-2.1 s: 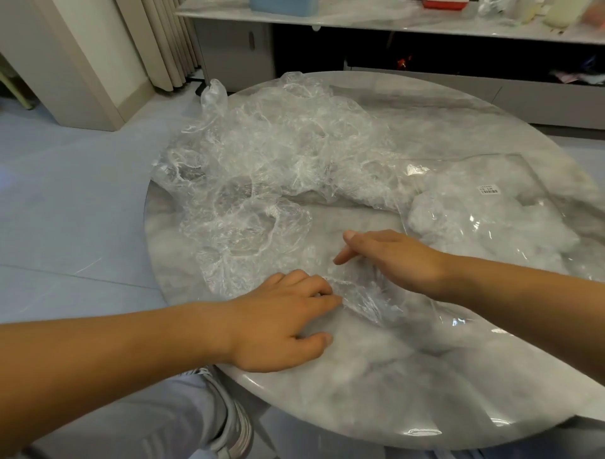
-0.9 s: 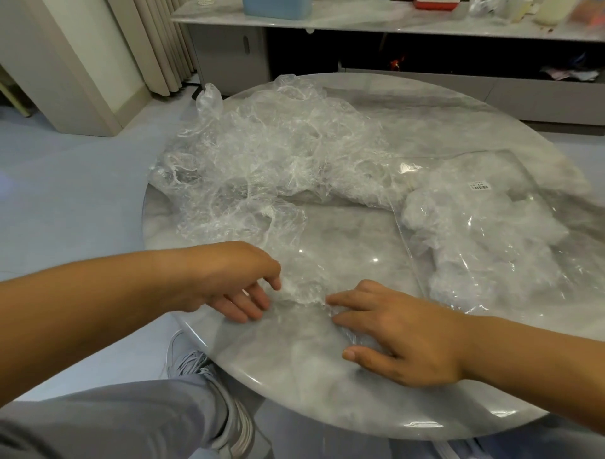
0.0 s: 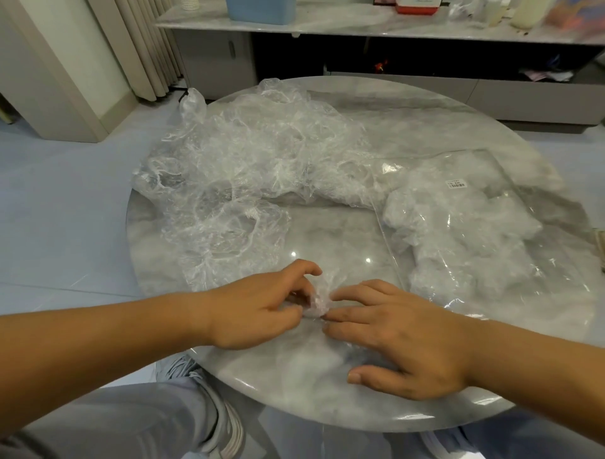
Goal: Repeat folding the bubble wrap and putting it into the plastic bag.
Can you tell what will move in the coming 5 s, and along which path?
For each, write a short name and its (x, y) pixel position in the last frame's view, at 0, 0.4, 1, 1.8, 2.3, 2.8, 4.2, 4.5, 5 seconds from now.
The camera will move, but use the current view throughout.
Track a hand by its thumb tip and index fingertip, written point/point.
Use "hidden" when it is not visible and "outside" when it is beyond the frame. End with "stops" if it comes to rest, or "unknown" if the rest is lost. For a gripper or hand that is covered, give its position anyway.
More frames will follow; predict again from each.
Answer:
clear elastic plastic wrap cover: (323, 298) (333, 323) (331, 314) (312, 311) (316, 306) (325, 310) (486, 322) (493, 272) hidden
clear plastic bag with barcode label: (463, 230) (463, 230) (463, 230) (463, 230) (463, 230) (463, 230) (482, 237) (474, 226) (474, 233)
left hand: (299, 313)/(325, 278) (302, 324)/(326, 312) (276, 337)/(317, 316) (265, 335)/(304, 315) (262, 332)/(320, 297) (294, 339)/(321, 310) (489, 358)/(491, 283) (490, 356)/(491, 284) (467, 353)/(474, 301)
right hand: (346, 371)/(329, 332) (358, 343)/(351, 339) (356, 284)/(339, 305) (347, 352)/(311, 319) (328, 298)/(334, 323) (308, 303)/(315, 280) (502, 303)/(487, 315) (530, 252)/(504, 260) (542, 284)/(534, 284)

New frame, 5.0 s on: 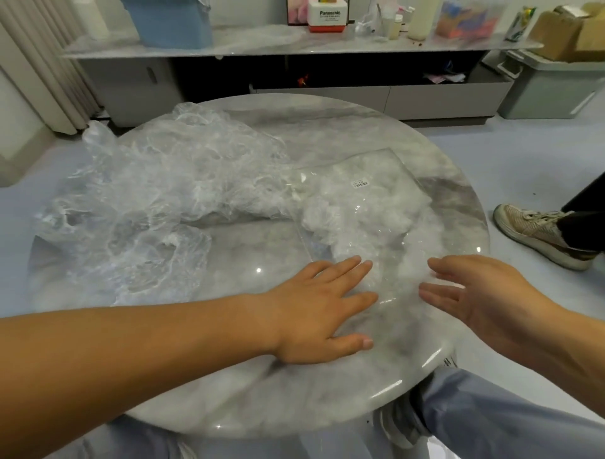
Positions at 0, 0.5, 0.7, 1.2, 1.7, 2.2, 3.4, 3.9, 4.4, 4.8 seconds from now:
clear elastic plastic wrap cover: (151, 267) (151, 267) (151, 267) (159, 282) (211, 301) (226, 304) (237, 314) (246, 315) (245, 313) (232, 328)
left hand: (370, 339)/(378, 289) (348, 343)/(361, 286) (351, 336)/(366, 284) (152, 362)/(166, 336) (165, 350)/(172, 295) (154, 282)/(158, 262) (197, 322)/(183, 331) (211, 327)/(213, 319) (199, 328)/(206, 281) (199, 328)/(204, 315)
right hand: (428, 263)/(428, 263) (423, 258)/(420, 260) (419, 263)/(419, 281) (178, 329)/(173, 323) (227, 348)/(239, 335) (242, 361)/(240, 336) (259, 320)/(264, 327) (238, 311)/(247, 284) (227, 289)/(230, 287) (244, 343)/(244, 341)

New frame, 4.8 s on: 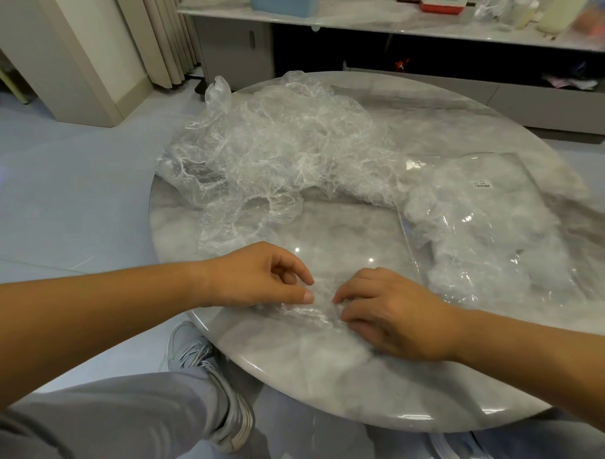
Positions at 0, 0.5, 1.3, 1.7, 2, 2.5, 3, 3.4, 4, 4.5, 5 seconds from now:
clear elastic plastic wrap cover: (321, 305) (318, 301) (296, 286) (319, 301) (334, 306) (314, 302) (314, 310) (402, 266) (552, 334) (509, 283) (513, 274)
clear plastic bag with barcode label: (489, 232) (489, 232) (489, 232) (489, 232) (489, 232) (489, 232) (489, 232) (489, 232) (503, 234) (505, 225) (513, 223)
left hand: (314, 300)/(315, 287) (305, 297)/(297, 262) (295, 268)/(281, 258) (320, 251)/(324, 279) (314, 249)/(327, 266) (311, 239)/(323, 254) (315, 252)/(319, 294) (372, 202)/(391, 240) (504, 320)/(486, 306) (493, 333)/(505, 284) (505, 333)/(514, 289)
right hand: (348, 324)/(344, 322) (341, 328)/(328, 305) (333, 348)/(320, 309) (348, 331)/(338, 317) (349, 283)/(350, 267) (323, 311)/(314, 311) (335, 312)/(314, 307) (417, 236)/(396, 262) (580, 282)/(528, 321) (545, 258)/(499, 278) (568, 261)/(543, 271)

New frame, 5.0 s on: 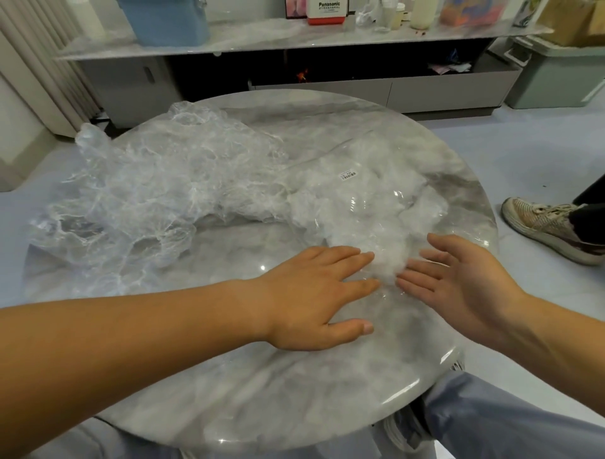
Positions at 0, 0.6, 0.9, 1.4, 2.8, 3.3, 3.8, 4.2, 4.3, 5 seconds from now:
clear elastic plastic wrap cover: (137, 260) (137, 260) (137, 260) (157, 257) (221, 273) (208, 285) (210, 297) (209, 305) (212, 305) (217, 304)
clear plastic bag with barcode label: (367, 216) (360, 219) (352, 221) (315, 221) stops
left hand: (371, 323)/(384, 276) (363, 340)/(378, 283) (332, 310)/(348, 266) (167, 298)/(170, 266) (150, 263)/(164, 245) (148, 293)/(148, 256) (171, 344)/(170, 325) (177, 348)/(177, 343) (176, 342)/(178, 343) (181, 308)/(162, 292)
right hand: (424, 238)/(412, 251) (429, 235)/(425, 241) (402, 226)/(403, 253) (175, 298)/(181, 287) (230, 208)/(238, 230) (202, 276)/(203, 266) (217, 352)/(222, 340) (200, 367)/(207, 320) (203, 372)/(212, 333) (224, 310)/(232, 301)

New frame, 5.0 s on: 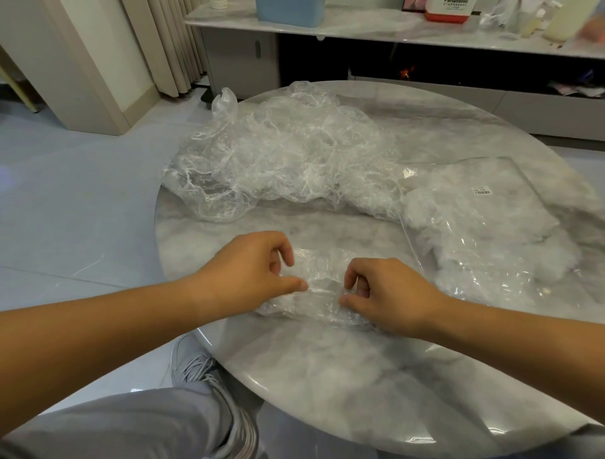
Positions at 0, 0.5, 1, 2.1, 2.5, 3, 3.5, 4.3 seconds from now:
clear elastic plastic wrap cover: (320, 287) (326, 290) (312, 300) (291, 301) (337, 311) (354, 314) (319, 312) (361, 269)
left hand: (309, 285)/(291, 264) (314, 284)/(310, 255) (301, 258)/(299, 283) (284, 281)/(276, 274) (328, 266)/(327, 288) (321, 267)/(331, 298) (314, 272)/(320, 282) (319, 236)/(340, 258)
right hand: (338, 296)/(347, 289) (334, 301)/(334, 248) (343, 324)/(336, 322) (332, 353)/(325, 319) (356, 311)/(345, 311) (347, 275)/(350, 290) (327, 299)/(325, 321) (378, 239)/(358, 266)

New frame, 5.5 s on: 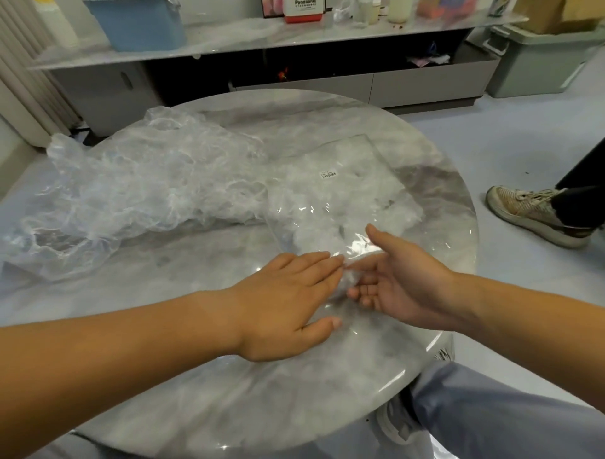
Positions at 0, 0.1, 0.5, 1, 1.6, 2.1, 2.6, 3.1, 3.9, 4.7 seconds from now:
clear elastic plastic wrap cover: (352, 274) (358, 261) (357, 258) hidden hidden hidden hidden hidden hidden hidden
clear elastic plastic wrap cover: hidden hidden hidden hidden (209, 204) (187, 290) (201, 307) (196, 310) (200, 305) (199, 299)
clear plastic bag with barcode label: (345, 208) (343, 209) (333, 206) (323, 217) (283, 212) stops
left hand: (339, 316)/(347, 260) (340, 318)/(348, 263) (338, 317)/(347, 266) (331, 317)/(348, 273) (193, 236)/(200, 212) (179, 382)/(192, 361) (176, 394)/(190, 359) (180, 318)/(179, 337) (193, 310)/(178, 324) (183, 305)/(195, 276)
right hand: (361, 227)/(334, 274) (375, 221)/(341, 258) (374, 224)/(350, 246) (387, 240)/(393, 284) (213, 244)/(223, 256) (215, 314)/(220, 293) (215, 380)/(222, 348) (206, 339)/(222, 330) (220, 342)/(220, 339) (210, 260)/(223, 227)

